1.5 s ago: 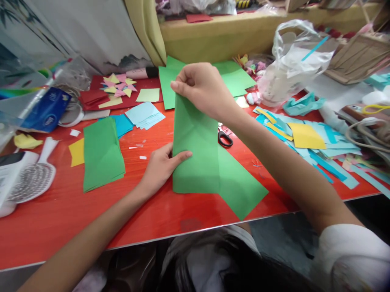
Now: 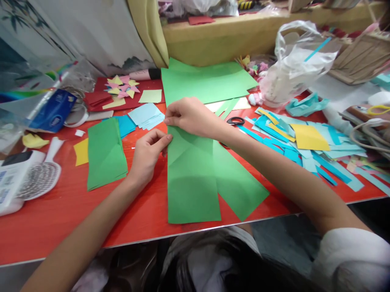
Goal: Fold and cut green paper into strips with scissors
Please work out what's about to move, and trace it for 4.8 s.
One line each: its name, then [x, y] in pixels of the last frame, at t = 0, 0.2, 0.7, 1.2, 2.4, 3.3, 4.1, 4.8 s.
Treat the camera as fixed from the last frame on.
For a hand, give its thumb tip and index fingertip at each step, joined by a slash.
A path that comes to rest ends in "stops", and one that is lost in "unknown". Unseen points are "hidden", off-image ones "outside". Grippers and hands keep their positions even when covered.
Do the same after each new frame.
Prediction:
green paper sheet: [192, 172] [190, 166] [195, 153] [195, 147] [197, 138] [211, 124] [194, 146] [145, 113]
green paper sheet: [238, 184] [238, 184] [238, 184] [238, 184] [238, 184] [238, 184] [238, 184] [230, 174]
left hand: [173, 137]/[168, 145] [173, 137]/[168, 145] [178, 141]/[171, 149] [178, 142]/[171, 150] [180, 143]/[173, 151] [184, 151]/[178, 160] [176, 144]/[173, 151] [139, 129]/[138, 133]
right hand: [167, 120]/[170, 126] [169, 110]/[171, 117] [176, 98]/[176, 105] [179, 93]/[183, 102] [190, 80]/[190, 90] [214, 74]/[213, 77] [182, 91]/[181, 88] [228, 178]/[238, 165]

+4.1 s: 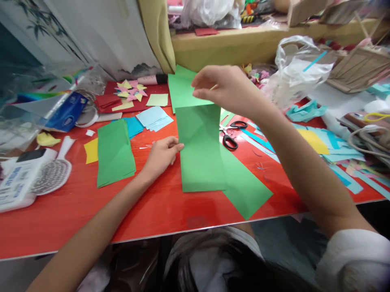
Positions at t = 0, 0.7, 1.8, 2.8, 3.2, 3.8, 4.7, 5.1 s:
green paper sheet: [200, 148] [156, 115] [186, 156] [210, 156] [209, 166] [211, 167] [205, 164] [209, 152]
green paper sheet: [241, 183] [235, 174] [194, 132] [198, 154] [201, 166] [204, 168] [202, 165] [207, 154]
left hand: [184, 145]/[180, 151] [149, 130]/[148, 134] [178, 140]/[172, 127] [183, 139]/[186, 147] [173, 133]/[169, 121] [173, 134]/[174, 124] [170, 133]/[169, 126] [189, 144]/[185, 144]
right hand: [193, 96]/[191, 94] [232, 179]/[242, 167] [203, 132]/[206, 139] [212, 133]/[204, 130] [206, 142]/[206, 148] [207, 140]/[206, 146] [212, 137]/[207, 146] [217, 131]/[211, 135]

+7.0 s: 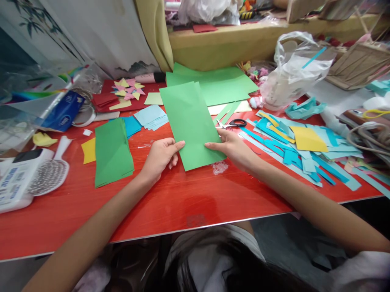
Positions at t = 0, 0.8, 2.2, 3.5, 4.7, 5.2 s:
green paper sheet: [193, 124] [196, 113] hidden hidden hidden hidden
green paper sheet: [192, 126] [195, 115] [183, 133] [183, 144] stops
left hand: [187, 142]/[178, 152] [194, 152]/[189, 152] [169, 129]/[164, 135] [154, 121]/[151, 115] [147, 119]/[147, 115] [157, 123]/[152, 120]
right hand: [204, 144]/[201, 133] [209, 138]/[206, 128] [201, 152]/[195, 141] [201, 161]/[193, 152] [201, 160]/[193, 150] [201, 157]/[193, 146]

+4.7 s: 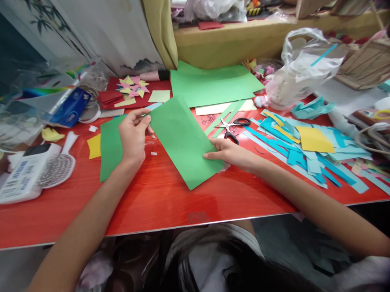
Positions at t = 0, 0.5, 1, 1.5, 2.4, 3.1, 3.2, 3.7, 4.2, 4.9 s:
green paper sheet: [186, 141] [186, 139] [187, 126] [187, 117] [197, 109] [192, 121] [191, 122] [191, 132] [204, 175] [204, 135]
left hand: [151, 116]/[151, 112] [160, 120]/[156, 117] [176, 131]/[168, 138] [155, 116]/[148, 120] [165, 124]/[163, 124] [163, 121]/[163, 116] [163, 121]/[162, 117] [165, 128]/[164, 121] [183, 148]/[184, 143] [194, 143]/[193, 142]
right hand: [203, 158]/[195, 148] [203, 154]/[196, 144] [205, 148]/[199, 135] [217, 129]/[220, 123] [227, 119]/[223, 118] [222, 124]/[222, 125] [223, 125]/[222, 123] [228, 115]/[223, 113] [204, 156]/[206, 159] [220, 123]/[219, 127]

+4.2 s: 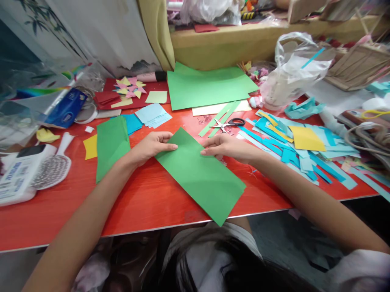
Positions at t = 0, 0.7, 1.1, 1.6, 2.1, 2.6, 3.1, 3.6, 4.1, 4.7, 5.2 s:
green paper sheet: [200, 174] [201, 135] [175, 116] [161, 106] [157, 105] [152, 101] [129, 84] [136, 84] stops
black-handled scissors: [227, 127] [227, 127] [225, 130] [220, 130] [219, 134] [223, 110] [211, 139] [212, 141] [211, 142] [208, 142] [207, 143]
left hand: [180, 148]/[181, 143] [190, 143]/[190, 142] [171, 130]/[171, 128] [159, 122]/[160, 121] [157, 122]/[157, 122] [154, 119]/[155, 119] [145, 113]/[142, 113] [149, 116]/[147, 115] stops
right hand: [201, 156]/[203, 158] [216, 123]/[215, 127] [235, 131]/[231, 125] [232, 120]/[227, 120] [229, 138]/[218, 122] [236, 114]/[226, 97] [204, 144]/[205, 144] [206, 144]/[202, 150] [206, 143]/[204, 152] [202, 145]/[204, 152] [201, 149]/[203, 153]

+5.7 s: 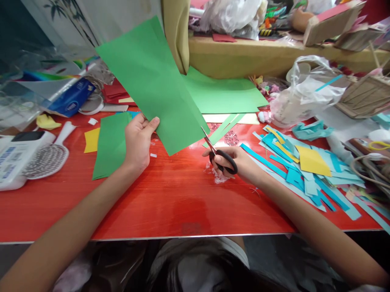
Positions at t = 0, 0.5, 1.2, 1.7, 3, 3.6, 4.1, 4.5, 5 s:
green paper sheet: [154, 85] [166, 93] [165, 93] [165, 95] [172, 100] [178, 102] [178, 103] [178, 104] [186, 112]
left hand: [160, 116]/[160, 116] [166, 121]/[166, 120] [166, 122]/[167, 120] [167, 122]/[167, 121] [171, 125]/[172, 121] [175, 128]/[177, 124] [174, 128]/[176, 125] [175, 129]/[177, 125] [179, 134]/[179, 131]
right hand: [211, 156]/[206, 159] [213, 154]/[206, 160] [211, 155]/[213, 164] [211, 156]/[210, 162] [210, 154]/[215, 166] [213, 152]/[215, 166] [211, 153]/[214, 165] [212, 152]/[215, 166] [216, 149]/[219, 162]

